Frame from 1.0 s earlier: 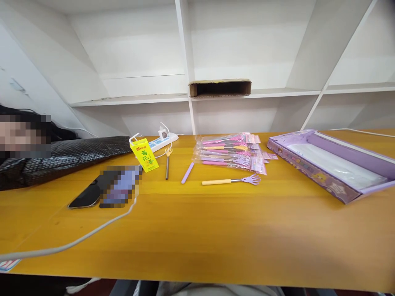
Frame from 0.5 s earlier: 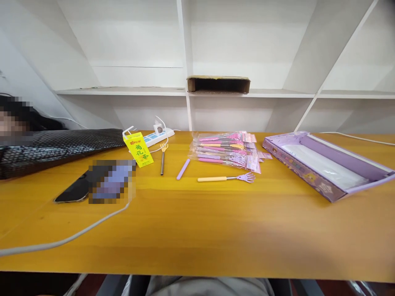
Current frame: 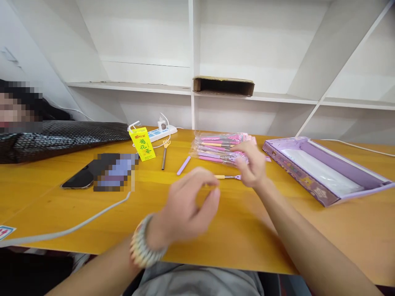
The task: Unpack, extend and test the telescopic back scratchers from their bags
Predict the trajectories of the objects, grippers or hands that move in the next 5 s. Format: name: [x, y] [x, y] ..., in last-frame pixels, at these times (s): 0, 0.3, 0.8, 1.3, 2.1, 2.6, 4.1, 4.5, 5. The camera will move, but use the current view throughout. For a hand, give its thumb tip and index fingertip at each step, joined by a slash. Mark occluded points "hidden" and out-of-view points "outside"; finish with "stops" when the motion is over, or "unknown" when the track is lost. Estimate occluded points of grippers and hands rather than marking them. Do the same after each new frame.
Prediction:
telescopic back scratcher with purple claw: [231, 177] [231, 177] [231, 177] [231, 177] [231, 177] [231, 177] [231, 177] [217, 167] [216, 171]
yellow handle sleeve: [219, 177] [219, 177] [219, 177] [219, 177] [219, 177] [219, 177] [219, 177] [206, 166] [204, 168]
left hand: [214, 178]/[216, 173] [203, 166]/[202, 161] [199, 168]/[198, 166] [199, 168]/[199, 166] [201, 171]/[202, 167] [199, 172]/[198, 164] [194, 171]/[192, 163] [200, 168]/[200, 167] [197, 168]/[199, 168]
right hand: [237, 160]/[231, 152] [215, 175]/[215, 173] [215, 175]/[216, 175] [215, 175]/[216, 174] [216, 174]/[215, 173] [219, 174]/[217, 172] [218, 172]/[216, 171] [218, 169]/[220, 169] [220, 174]/[219, 172]

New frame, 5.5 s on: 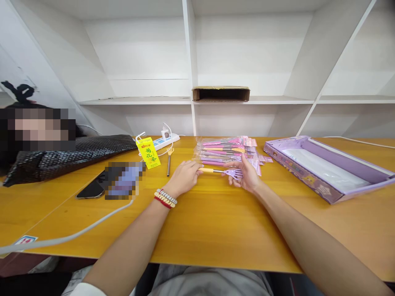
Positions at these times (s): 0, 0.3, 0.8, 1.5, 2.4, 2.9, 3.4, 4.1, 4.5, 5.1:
telescopic back scratcher with purple claw: [222, 172] [221, 172] [230, 175] [264, 165] [242, 174] [239, 173] [239, 171] [238, 175] [235, 169] [224, 179]
yellow handle sleeve: [206, 170] [207, 172] [222, 180] [181, 158] [176, 168] stops
purple handle sleeve: [197, 169] [197, 169] [197, 169] [197, 169] [204, 174] [216, 181] [213, 181] [216, 183] [209, 178] [194, 181]
left hand: [200, 171]/[202, 170] [204, 173]/[206, 168] [225, 182]/[222, 183] [183, 162]/[182, 166] [205, 175]/[203, 175] [222, 181]/[219, 183] [221, 180]/[215, 183] [225, 184]/[224, 183] [221, 178]/[220, 179] [207, 182]/[203, 181]
right hand: [240, 155]/[225, 165] [225, 172]/[225, 172] [229, 164]/[238, 171] [279, 146]/[281, 156] [259, 151]/[255, 165] [264, 152]/[256, 168] [269, 151]/[260, 169] [266, 153]/[258, 171] [259, 153]/[251, 164] [227, 181]/[226, 183]

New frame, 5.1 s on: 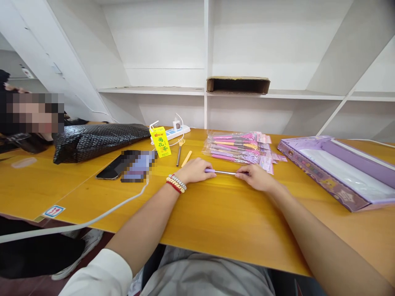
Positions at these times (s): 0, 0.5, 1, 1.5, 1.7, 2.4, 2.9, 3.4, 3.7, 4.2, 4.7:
purple handle sleeve: [209, 171] [211, 170] [215, 174] [215, 170] [217, 171] [219, 174] [219, 173] [218, 175] [219, 175] [219, 177] [215, 170]

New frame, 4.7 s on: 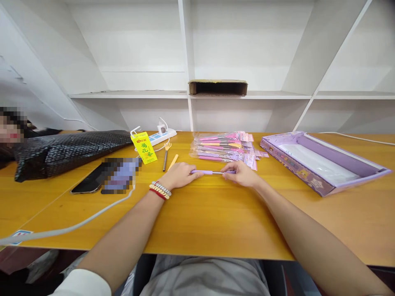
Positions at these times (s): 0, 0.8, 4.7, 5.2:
telescopic back scratcher with purple claw: [221, 173] [220, 176] [249, 152] [251, 155]
purple handle sleeve: [201, 172] [204, 177] [154, 153] [156, 157]
left hand: [204, 174]/[193, 177] [207, 179]/[195, 180] [175, 154]/[177, 153] [177, 157]/[178, 158]

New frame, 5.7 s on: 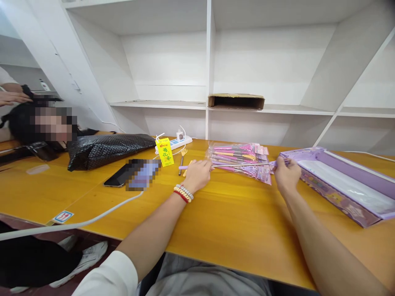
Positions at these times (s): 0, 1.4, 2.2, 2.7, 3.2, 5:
telescopic back scratcher with purple claw: [238, 165] [234, 168] [259, 168] [261, 166] [243, 165] [255, 162]
purple handle sleeve: [185, 168] [185, 171] [168, 165] [170, 159] [176, 167] [196, 164]
left hand: [212, 168]/[211, 169] [219, 169]/[211, 172] [194, 160]/[187, 170] [195, 162]/[194, 163] [211, 169]/[208, 162] [199, 164]/[195, 167]
right hand: [279, 159]/[278, 163] [260, 159]/[257, 161] [366, 172]/[355, 173] unknown

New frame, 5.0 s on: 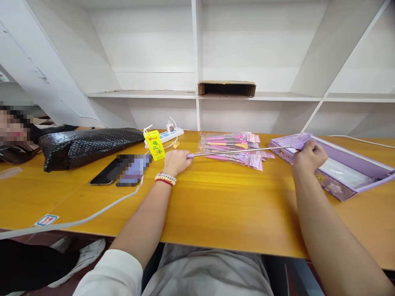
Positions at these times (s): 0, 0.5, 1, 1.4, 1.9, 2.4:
telescopic back scratcher with purple claw: [247, 150] [261, 157] [261, 156] [251, 155] [228, 160] [224, 164]
purple handle sleeve: [188, 156] [178, 154] [179, 155] [187, 158] [205, 162] [189, 169]
left hand: [191, 156]/[187, 160] [178, 153]/[178, 156] [180, 153]/[178, 157] [187, 157]/[186, 160] [206, 163]/[203, 163] [220, 170]/[215, 165]
right hand: [319, 140]/[299, 147] [389, 159]/[356, 161] [370, 157]/[346, 150] [324, 151]/[326, 154] [247, 149]/[251, 160] [231, 160]/[231, 164]

